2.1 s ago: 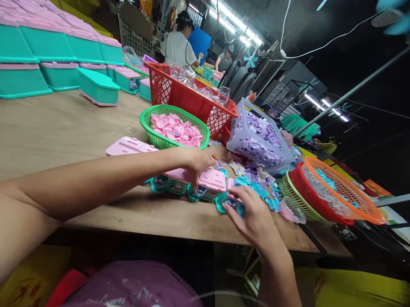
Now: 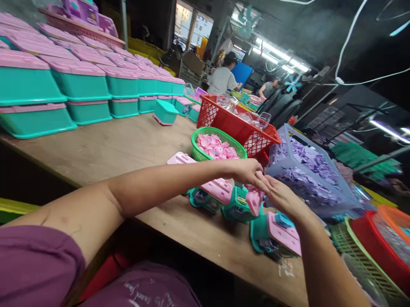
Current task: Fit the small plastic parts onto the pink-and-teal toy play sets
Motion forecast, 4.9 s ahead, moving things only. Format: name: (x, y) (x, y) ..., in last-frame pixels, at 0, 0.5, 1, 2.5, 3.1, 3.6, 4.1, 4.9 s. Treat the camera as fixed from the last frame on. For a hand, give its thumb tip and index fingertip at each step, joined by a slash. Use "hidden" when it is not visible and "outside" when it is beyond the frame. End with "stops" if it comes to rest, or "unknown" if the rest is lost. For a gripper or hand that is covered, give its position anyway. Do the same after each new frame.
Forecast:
small blue plastic part: hidden hidden hidden hidden hidden (268, 194) (254, 185) (252, 189)
left hand: (267, 193)/(262, 183) (247, 207)/(257, 192) (243, 206)/(250, 191) (233, 201)/(253, 191) (238, 201)/(248, 196) (268, 195)/(262, 191) (246, 187)/(245, 186) (250, 190)/(245, 188)

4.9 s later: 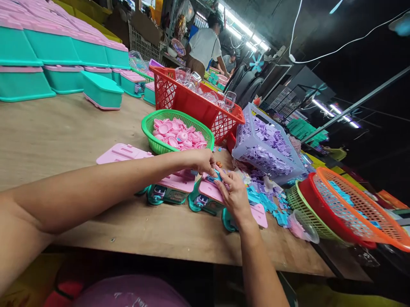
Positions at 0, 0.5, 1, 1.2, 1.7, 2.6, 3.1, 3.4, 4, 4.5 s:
small blue plastic part: hidden hidden (177, 291) (203, 226) (190, 168) (178, 161) (172, 163) stops
small blue plastic part: hidden hidden (120, 159) (133, 164) (161, 175) (145, 162) (134, 153) (125, 145) (116, 140) (117, 144)
left hand: (216, 176)/(211, 174) (218, 158)/(212, 162) (159, 148)/(159, 152) (166, 195)/(177, 182) (185, 169)/(193, 166) (172, 168)/(167, 162) (143, 110)/(157, 137) (128, 130)/(140, 133) (106, 134)/(120, 129) (116, 131)/(118, 143)
right hand: (218, 180)/(217, 167) outside (174, 298)/(170, 287) (213, 221)/(191, 216) (193, 173)/(195, 158) (176, 167)/(180, 167) (131, 164)/(133, 148) (131, 137)/(137, 144) (115, 121)/(129, 139) (120, 146)/(125, 149)

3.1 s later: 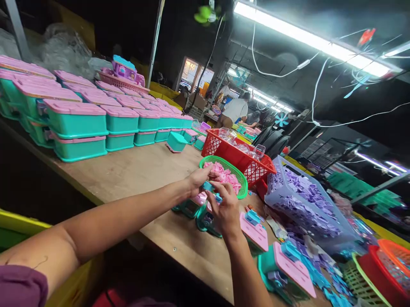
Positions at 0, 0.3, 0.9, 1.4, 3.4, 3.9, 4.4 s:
small blue plastic part: (208, 186) (206, 180) (199, 176) (193, 177) hidden hidden hidden
left hand: (215, 161)/(219, 178) (214, 173)/(213, 174) (201, 173)/(200, 170) (197, 170)/(191, 177) unknown
right hand: (210, 192)/(210, 183) (213, 177)/(209, 180) (203, 166)/(202, 176) (194, 179)/(195, 181) (301, 252)/(307, 245) (311, 255)/(310, 243) (296, 252)/(296, 240)

